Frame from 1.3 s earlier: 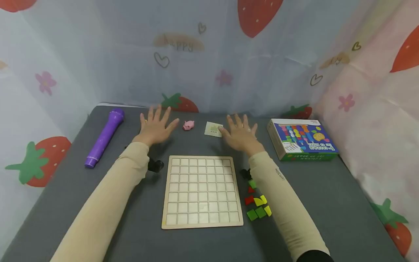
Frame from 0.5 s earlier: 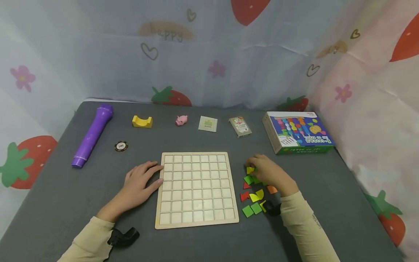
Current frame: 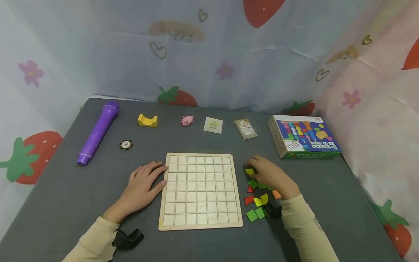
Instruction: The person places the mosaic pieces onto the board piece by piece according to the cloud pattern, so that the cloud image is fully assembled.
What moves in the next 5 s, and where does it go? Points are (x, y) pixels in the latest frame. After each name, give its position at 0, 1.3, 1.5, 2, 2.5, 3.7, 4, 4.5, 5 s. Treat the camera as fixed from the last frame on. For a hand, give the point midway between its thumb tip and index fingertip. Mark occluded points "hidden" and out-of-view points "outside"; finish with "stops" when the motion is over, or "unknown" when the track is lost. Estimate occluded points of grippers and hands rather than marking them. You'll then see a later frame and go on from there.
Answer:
yellow quarter-circle piece: (249, 172) (195, 166) (195, 168) stops
yellow quarter-circle piece: hidden (270, 177) (270, 177) (270, 177) (270, 177) (270, 177) (270, 177) (270, 174) (260, 166)
right hand: (242, 168) (191, 165) (192, 165) (193, 167) (190, 166) (264, 170) (265, 174) (262, 171) (254, 165)

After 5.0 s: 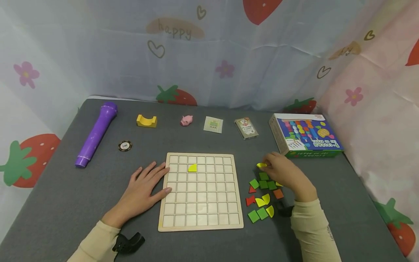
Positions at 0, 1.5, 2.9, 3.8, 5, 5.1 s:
yellow quarter-circle piece: (261, 166) (209, 168) stops
orange square piece: (278, 194) (278, 194) (278, 194) (278, 194) (275, 189) (269, 185)
right hand: (255, 164) (207, 166) (260, 178) (255, 207) (266, 189) (260, 184)

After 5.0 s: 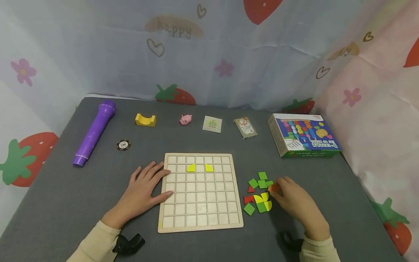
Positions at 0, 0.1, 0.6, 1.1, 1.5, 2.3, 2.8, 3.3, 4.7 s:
yellow quarter-circle piece: (278, 182) (278, 182) (278, 182) (278, 182) (278, 182) (278, 182) (278, 183) (278, 183) (224, 174)
orange square piece: (274, 188) (268, 184) (217, 167) (200, 167) stops
right hand: (264, 188) (259, 184) (215, 168) (198, 167) (199, 167) (210, 160) (253, 165) (269, 179) (220, 175)

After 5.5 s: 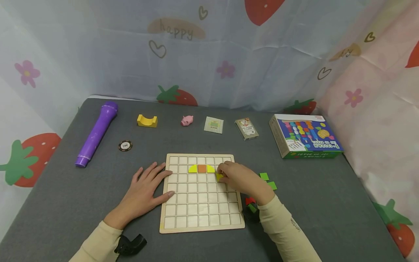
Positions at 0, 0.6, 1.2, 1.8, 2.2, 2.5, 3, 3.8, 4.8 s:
yellow quarter-circle piece: (259, 200) (259, 200) (259, 200) (261, 195) (258, 192) (246, 189) (224, 187) stops
right hand: (216, 176) (229, 170) (253, 195) (252, 193) (248, 188) (241, 185) (223, 181) (219, 183) (218, 182)

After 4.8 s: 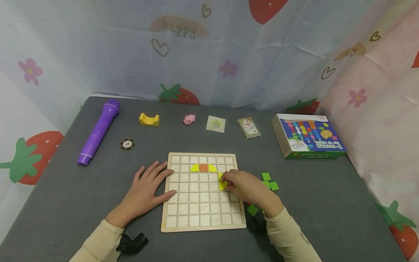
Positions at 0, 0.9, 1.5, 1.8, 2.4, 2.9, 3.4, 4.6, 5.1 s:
yellow quarter-circle piece: hidden (269, 197) (267, 196) (270, 196) (250, 181) (211, 168) (188, 173) (184, 177) (184, 177)
right hand: (219, 182) (263, 193) (260, 192) (260, 193) (242, 177) (209, 165) (188, 170) (184, 171) (227, 176)

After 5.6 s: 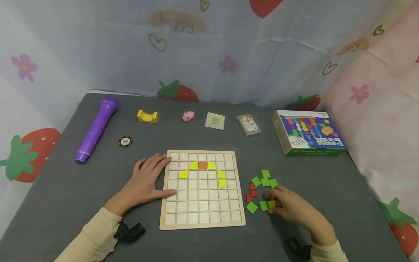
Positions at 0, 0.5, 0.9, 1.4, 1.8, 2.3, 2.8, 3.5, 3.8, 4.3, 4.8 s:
yellow quarter-circle piece: (272, 204) (272, 205) (274, 204) (243, 189) (200, 179) (182, 183) stops
right hand: (260, 201) (261, 201) (263, 200) (239, 185) (201, 176) (184, 178) (182, 181) (239, 161) (265, 170) (261, 171) (258, 170)

